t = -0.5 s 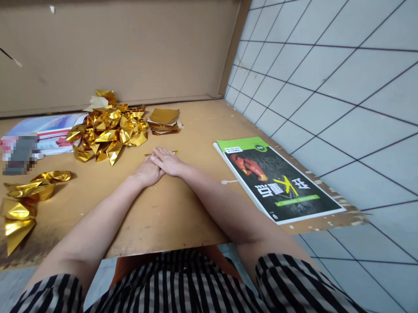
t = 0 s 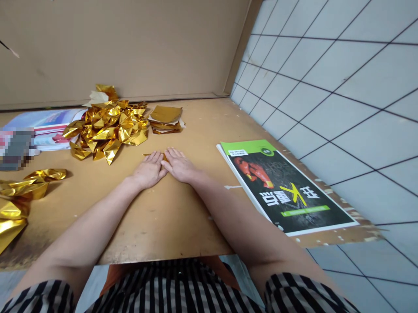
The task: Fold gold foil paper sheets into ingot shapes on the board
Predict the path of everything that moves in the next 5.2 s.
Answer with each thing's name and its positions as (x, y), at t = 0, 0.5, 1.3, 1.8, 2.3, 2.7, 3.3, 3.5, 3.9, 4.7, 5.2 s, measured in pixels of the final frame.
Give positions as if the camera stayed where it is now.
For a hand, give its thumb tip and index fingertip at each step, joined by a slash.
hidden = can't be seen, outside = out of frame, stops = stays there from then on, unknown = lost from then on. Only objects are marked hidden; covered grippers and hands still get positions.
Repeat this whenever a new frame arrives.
left hand: (165, 167)/(163, 155) (167, 167)/(166, 153) (162, 173)/(158, 156) (163, 173)/(160, 155) (163, 171)/(158, 155) (163, 170)/(162, 156) (154, 167)/(154, 158) (153, 166)/(154, 159) (153, 165)/(155, 160) (148, 157)/(153, 158) (154, 154)/(157, 146)
right hand: (158, 160)/(161, 151) (158, 159)/(162, 150) (157, 161)/(162, 151) (147, 164)/(152, 152) (157, 165)/(161, 154) (157, 165)/(160, 153) (164, 166)/(162, 156) (165, 165)/(161, 159) (166, 163)/(161, 161) (167, 155)/(163, 156) (168, 155)/(163, 152)

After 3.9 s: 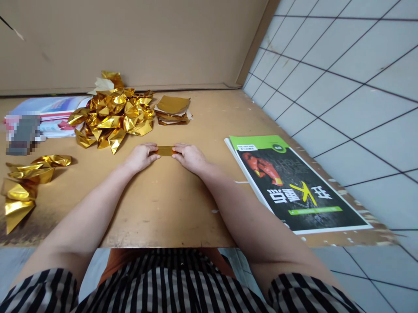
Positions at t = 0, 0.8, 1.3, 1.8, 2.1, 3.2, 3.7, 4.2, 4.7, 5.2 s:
left hand: (158, 156)/(160, 151) (154, 148)/(158, 149) (160, 145)/(163, 137) (169, 148)/(170, 139) (168, 152)/(171, 140) (161, 146)/(163, 136) (161, 145)/(160, 137) (154, 145)/(154, 137) (172, 152)/(167, 137) (170, 159)/(165, 142)
right hand: (172, 154)/(166, 153) (173, 146)/(169, 148) (174, 147)/(169, 143) (165, 143)/(165, 136) (147, 141)/(150, 133) (152, 138)/(155, 135) (160, 139)/(164, 134) (160, 141)/(164, 134) (164, 141)/(165, 133) (166, 140)/(167, 132)

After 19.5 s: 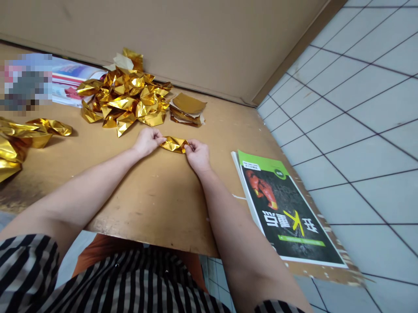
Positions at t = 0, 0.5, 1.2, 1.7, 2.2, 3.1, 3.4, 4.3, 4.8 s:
folded gold foil paper: (174, 145) (174, 145) (174, 144) (175, 142) (176, 141) (183, 106) (166, 85) hidden hidden
left hand: (165, 140)/(160, 143) (166, 139)/(160, 142) (169, 138)/(161, 141) (168, 137)/(163, 139) (165, 130)/(162, 135) (166, 120)/(162, 129) (166, 121)/(163, 130) (166, 124)/(164, 131) (166, 126)/(164, 131)
right hand: (184, 146)/(179, 146) (184, 145)/(179, 145) (183, 145)/(178, 144) (184, 143)/(180, 143) (186, 136)/(184, 142) (187, 107)/(189, 110) (177, 81)/(181, 78) (191, 118)/(188, 120) (190, 118)/(189, 120)

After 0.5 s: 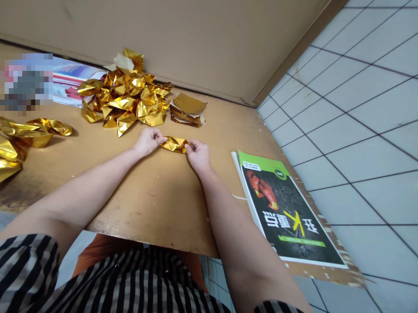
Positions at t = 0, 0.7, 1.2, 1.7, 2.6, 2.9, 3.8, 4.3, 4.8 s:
folded gold foil paper: (174, 145) (175, 144) (175, 143) (176, 141) (183, 106) (166, 85) hidden hidden hidden
gold foil sheet with tan back: (189, 104) (189, 104) (189, 104) (189, 104) (189, 104) (189, 104) (189, 104) (189, 104) (184, 122)
left hand: (166, 139)/(160, 142) (169, 138)/(161, 142) (168, 137)/(163, 139) (166, 130)/(163, 135) (166, 121)/(163, 130) (166, 122)/(163, 130) (167, 125)/(164, 131) (166, 126)/(164, 132) (157, 114)/(158, 119)
right hand: (184, 145)/(179, 145) (183, 145)/(179, 145) (184, 143)/(180, 144) (187, 137)/(184, 143) (187, 108)/(189, 111) (177, 81)/(181, 78) (191, 119)/(188, 121) (190, 118)/(189, 120) (196, 128)/(195, 133)

